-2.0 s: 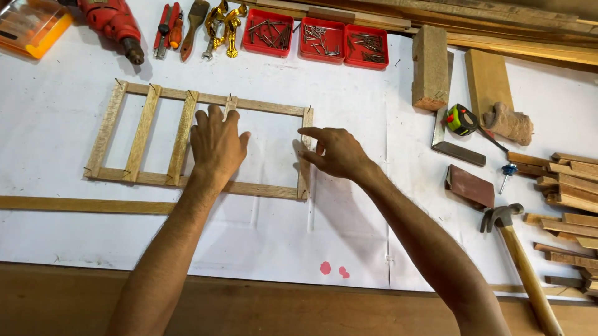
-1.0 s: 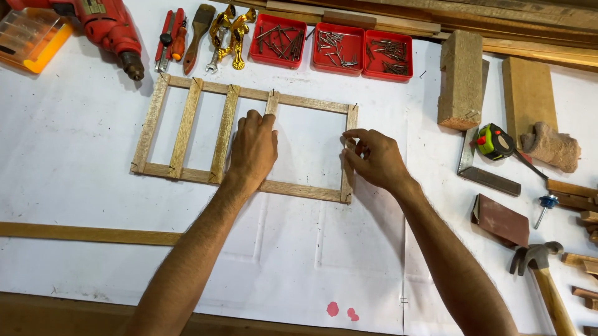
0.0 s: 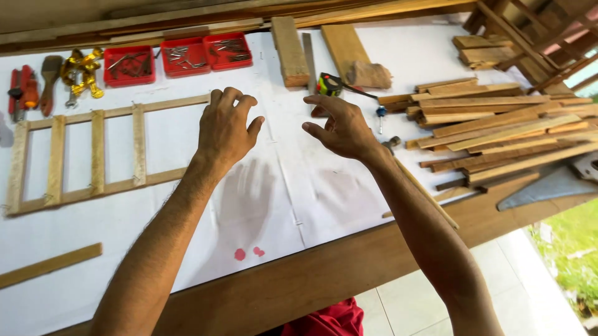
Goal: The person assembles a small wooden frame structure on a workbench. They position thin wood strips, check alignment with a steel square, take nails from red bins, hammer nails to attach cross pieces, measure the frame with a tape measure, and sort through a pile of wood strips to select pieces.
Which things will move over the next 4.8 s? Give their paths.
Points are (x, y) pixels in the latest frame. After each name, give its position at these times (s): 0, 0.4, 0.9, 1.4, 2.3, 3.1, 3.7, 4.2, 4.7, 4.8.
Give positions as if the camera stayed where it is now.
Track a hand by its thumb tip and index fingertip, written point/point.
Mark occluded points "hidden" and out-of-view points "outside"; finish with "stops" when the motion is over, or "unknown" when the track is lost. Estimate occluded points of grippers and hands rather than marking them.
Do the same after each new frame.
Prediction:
thin light wood strip: (514, 133) (514, 133) (514, 133) (532, 119) (520, 116) (486, 126) (484, 111) (469, 65) (292, 82) (266, 84)
left hand: (260, 121)/(252, 104) (379, 120)/(376, 107) (437, 142)/(433, 127) (453, 149)/(449, 143) (460, 126)/(447, 130) (413, 156)/(409, 138) (422, 122)/(413, 127) (339, 86)/(338, 97) (174, 140)/(179, 148) (151, 149)/(159, 147)
right hand: (305, 127)/(306, 98) (418, 130)/(425, 109) (468, 155)/(479, 141) (468, 161)/(480, 136) (468, 158)/(497, 133) (465, 145)/(464, 125) (458, 150)/(457, 136) (453, 102)/(493, 72) (349, 63)/(345, 59) (326, 63)/(322, 66)

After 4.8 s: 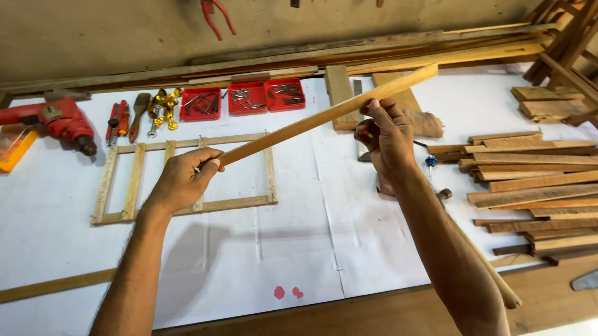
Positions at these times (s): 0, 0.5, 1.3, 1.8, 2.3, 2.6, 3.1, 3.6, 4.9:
thin light wood strip: (324, 117) (272, 124) (306, 146) (334, 118) (325, 165) (322, 164) (319, 157) stops
black and green tape measure: (364, 128) (364, 128) (364, 128) (364, 128) (364, 128) (364, 128) (364, 128) (364, 128) (375, 122)
left hand: (219, 163)/(224, 162) (176, 166)/(170, 152) (324, 153)/(326, 138) (331, 127)/(334, 124) (321, 152)/(313, 137) (316, 157)/(311, 142) (314, 148)/(309, 138) (315, 138)/(308, 132) (361, 126)/(360, 116)
right hand: (377, 103)/(373, 105) (320, 117)/(315, 100) (361, 136)/(358, 138) (337, 127)/(333, 114) (325, 156)/(328, 142) (320, 154)/(322, 139) (318, 147)/(318, 133) (318, 143)/(319, 133) (368, 134)/(375, 106)

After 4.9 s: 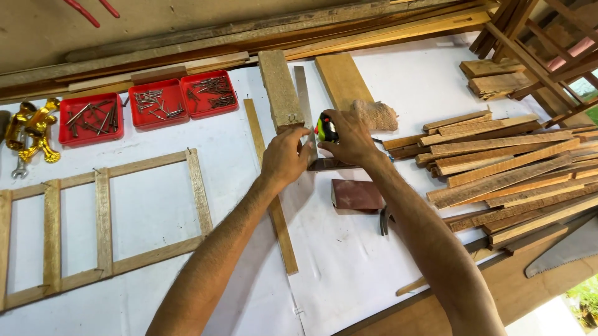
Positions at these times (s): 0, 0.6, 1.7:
black and green tape measure: (328, 128) (312, 183) (317, 180)
left hand: (311, 145)/(309, 132) (283, 190)/(278, 194) (265, 190)/(257, 193)
right hand: (320, 148)/(326, 113) (293, 216)/(296, 190) (300, 193)/(298, 180)

